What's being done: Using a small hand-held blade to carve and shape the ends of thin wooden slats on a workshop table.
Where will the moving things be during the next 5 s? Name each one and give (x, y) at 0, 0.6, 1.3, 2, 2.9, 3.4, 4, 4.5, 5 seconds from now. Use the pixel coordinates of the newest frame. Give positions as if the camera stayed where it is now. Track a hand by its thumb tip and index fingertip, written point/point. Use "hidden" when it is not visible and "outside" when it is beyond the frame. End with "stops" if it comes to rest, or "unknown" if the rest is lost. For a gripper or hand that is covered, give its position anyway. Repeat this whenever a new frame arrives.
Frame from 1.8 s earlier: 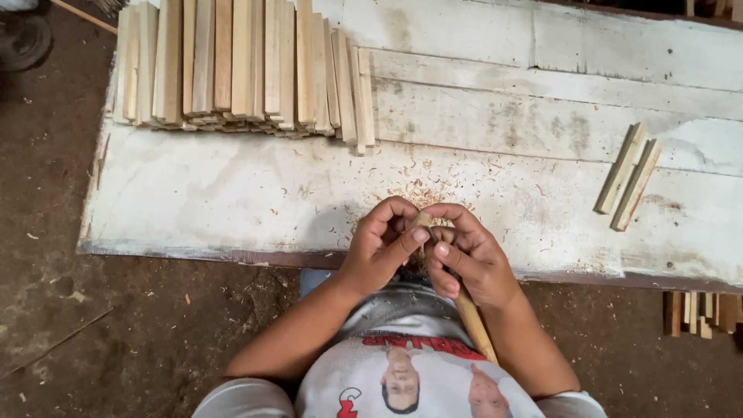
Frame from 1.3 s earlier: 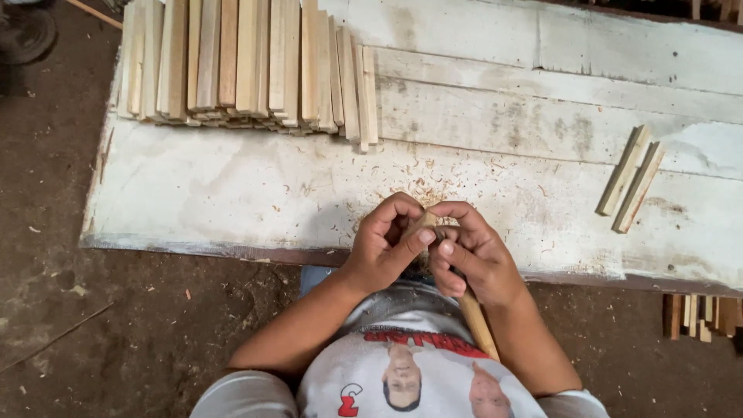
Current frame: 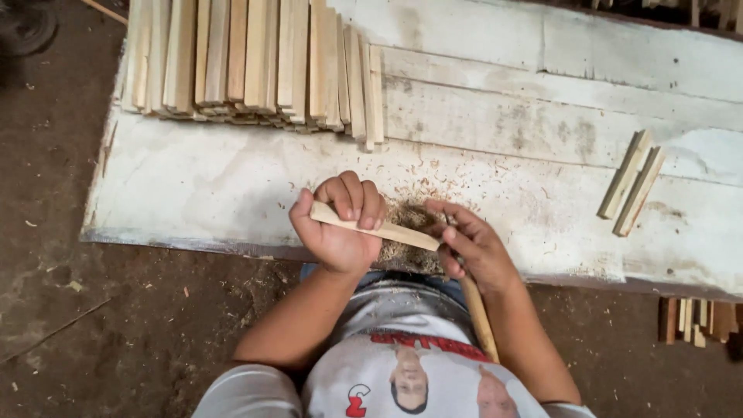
carving knife with long wooden handle: (469, 288) (484, 283) (480, 293) (489, 292) (477, 304) (473, 294) (464, 305) (468, 302) (478, 238)
pale tan wooden slat: (375, 226) (403, 261) (427, 228) (420, 229) (422, 227) (422, 236) (411, 232) (417, 233) (410, 204)
left hand: (304, 189)/(341, 222) (443, 250)/(453, 236) (440, 231)/(442, 204) (427, 225)/(429, 232) (415, 218)/(426, 228) (417, 236)/(425, 237) (399, 210)/(411, 217) (407, 212)/(418, 228) (404, 197)/(408, 193)
right hand: (446, 229)/(432, 205) (460, 212)/(453, 185) (461, 231)/(452, 202) (479, 227)/(468, 192) (454, 244)/(440, 205) (449, 229)/(436, 207) (436, 249)/(422, 215) (442, 242)/(429, 212) (432, 158)/(432, 127)

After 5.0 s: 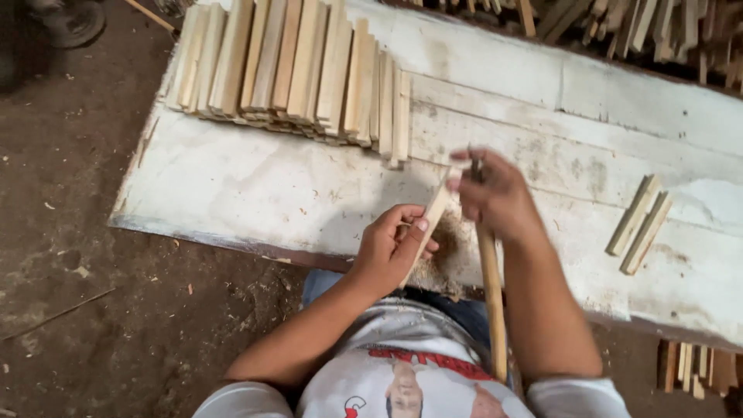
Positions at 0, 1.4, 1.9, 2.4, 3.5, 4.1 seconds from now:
carving knife with long wooden handle: (491, 267) (622, 382) (589, 351) (514, 327) (488, 326) (486, 324)
pale tan wooden slat: (427, 228) (390, 100) stops
grayish tan wooden slat: (633, 215) (641, 218) (623, 217) (492, 242) (457, 250) (461, 246)
left hand: (424, 221)/(427, 217) (640, 203)/(645, 196) (609, 223)/(593, 206) (475, 241)/(490, 217) (460, 247)/(449, 255) (446, 234)/(455, 239)
right hand: (453, 187)/(455, 158) (667, 329)/(646, 297) (606, 298)/(590, 272) (490, 263)/(490, 218) (468, 267)/(459, 236) (468, 266)/(462, 231)

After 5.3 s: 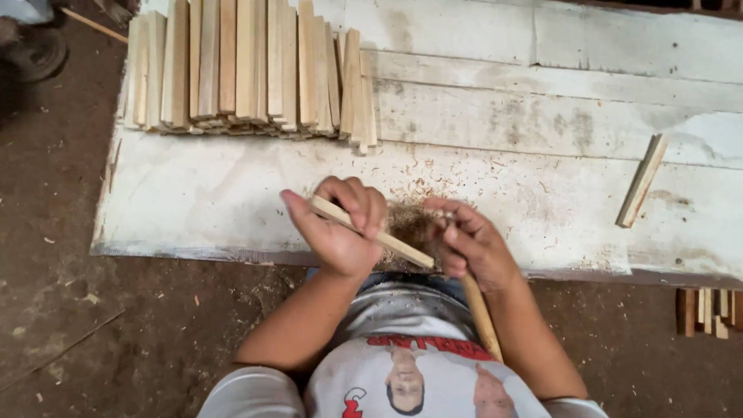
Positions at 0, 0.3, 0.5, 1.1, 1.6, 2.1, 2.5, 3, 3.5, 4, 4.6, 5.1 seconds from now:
carving knife with long wooden handle: (472, 293) (488, 290) (485, 293) (521, 292) (542, 312) (546, 311) (547, 317) (514, 318) (509, 307) (493, 305) (494, 291) (497, 290)
grayish tan wooden slat: (371, 231) (393, 233) (424, 301) hidden hidden hidden (442, 285) (467, 250) (433, 218) (454, 224) (455, 212) (438, 208)
left hand: (285, 193)/(350, 215) (312, 202)/(358, 216) (362, 220)/(378, 254) (444, 313)/(449, 290) (431, 278)/(433, 272) (433, 279)/(439, 277) (428, 285)/(439, 284) (477, 253)/(484, 234) (449, 213)/(455, 185) (455, 221)/(460, 194) (457, 214)/(458, 184) (449, 208)/(459, 192)
right hand: (447, 230)/(432, 204) (461, 232)/(454, 210) (454, 233)/(449, 210) (509, 225)/(504, 203) (533, 250)/(528, 230) (546, 253)/(537, 229) (551, 253)/(538, 228) (499, 258)/(487, 228) (492, 243)/(484, 205) (470, 241)/(465, 203) (470, 225)/(465, 192) (485, 227)/(472, 192)

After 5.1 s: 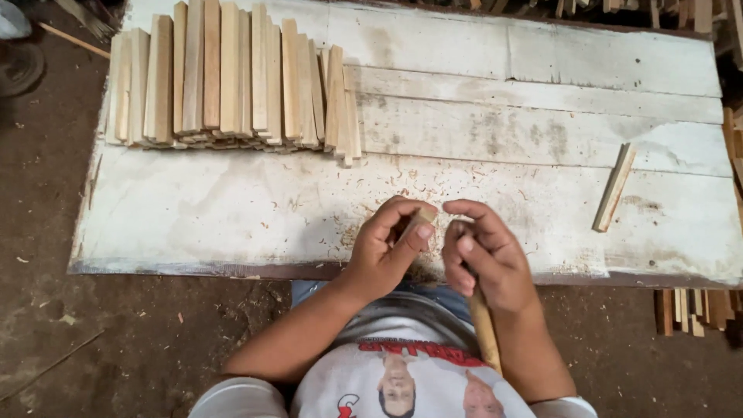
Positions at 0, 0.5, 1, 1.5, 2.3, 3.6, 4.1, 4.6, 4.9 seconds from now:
carving knife with long wooden handle: (477, 302) (466, 302) (473, 297) (462, 298) (468, 292) (456, 219) (384, 129) (547, 262) (596, 320)
grayish tan wooden slat: (417, 224) (417, 227) (413, 215) (422, 223) (425, 226) (394, 179) (320, 99) (322, 92) (322, 92)
left hand: (427, 224)/(437, 207) (426, 229)/(421, 218) (405, 214)/(421, 205) (414, 222)/(416, 212) (419, 225)/(421, 216) (396, 207)/(384, 177) (333, 145)/(330, 159) (456, 198)/(451, 189) (621, 185)/(606, 181)
right hand: (463, 241)/(449, 207) (441, 243)/(432, 215) (456, 235)/(445, 199) (439, 241)/(430, 208) (448, 232)/(437, 210) (408, 138)/(408, 94) (309, 53)/(326, 25) (525, 168)/(520, 136) (642, 252)/(620, 225)

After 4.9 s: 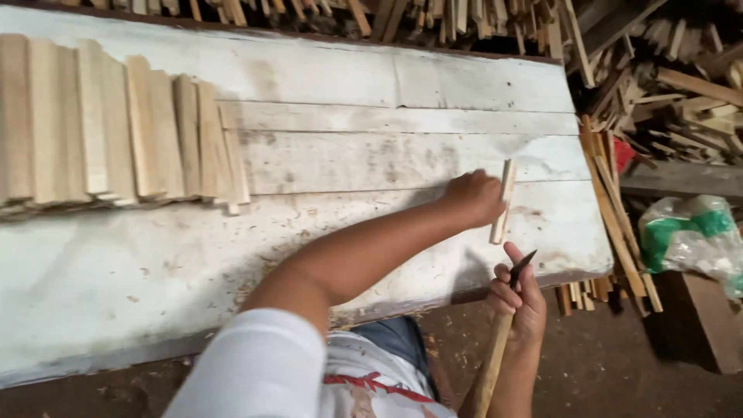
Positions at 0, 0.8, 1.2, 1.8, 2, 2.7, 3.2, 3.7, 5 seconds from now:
carving knife with long wooden handle: (499, 337) (453, 341) (370, 368) (394, 337) (373, 364) (371, 349) (351, 368) (364, 358) (361, 331)
pale cream wooden slat: (503, 202) (384, 237) (304, 288) (303, 314) (284, 304) (275, 307) (287, 299) (285, 290) (254, 279)
left hand: (505, 205)/(493, 200) (397, 228)/(392, 211) (311, 280)/(313, 254) (323, 304)/(329, 281) (294, 289)/(309, 287) (288, 299)/(298, 290) (281, 284)/(297, 281) (272, 275)/(301, 270) (157, 260)/(208, 238)
right hand: (528, 266)/(508, 242) (451, 274)/(443, 239) (339, 301)/(328, 251) (377, 258)/(365, 229) (351, 294)/(334, 253) (349, 284)/(333, 256) (319, 308)/(304, 268) (338, 290)/(321, 254) (326, 293)/(319, 260)

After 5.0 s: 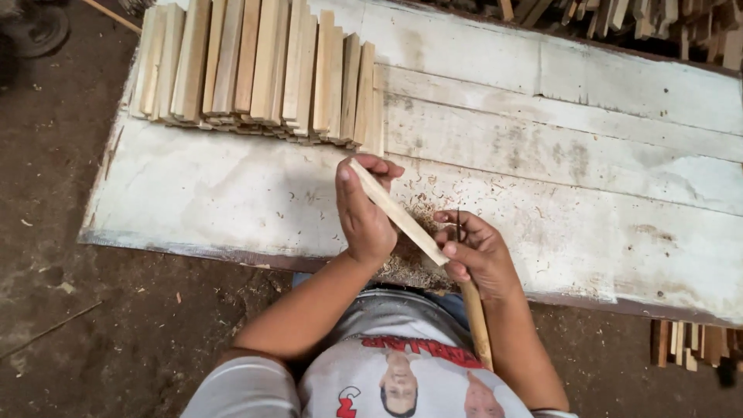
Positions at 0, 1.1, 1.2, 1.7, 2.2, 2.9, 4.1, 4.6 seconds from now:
carving knife with long wooden handle: (469, 290) (478, 308) (475, 303) (475, 304) (497, 297) (477, 302) (478, 305) (470, 305)
pale cream wooden slat: (398, 212) (439, 228) (442, 227) (445, 225) (437, 230) (428, 233) stops
left hand: (338, 172)/(375, 166) (441, 231)/(453, 199) (438, 231)/(452, 200) (444, 229)/(453, 202) (441, 229)/(454, 204) (448, 227)/(442, 230) (411, 214)/(431, 219) (416, 209)/(428, 227)
right hand: (444, 247)/(440, 218) (464, 243)/(461, 202) (460, 242)/(461, 202) (459, 240)/(458, 203) (491, 223)/(485, 193) (462, 240)/(454, 217) (465, 242)/(457, 205) (447, 244)/(438, 217)

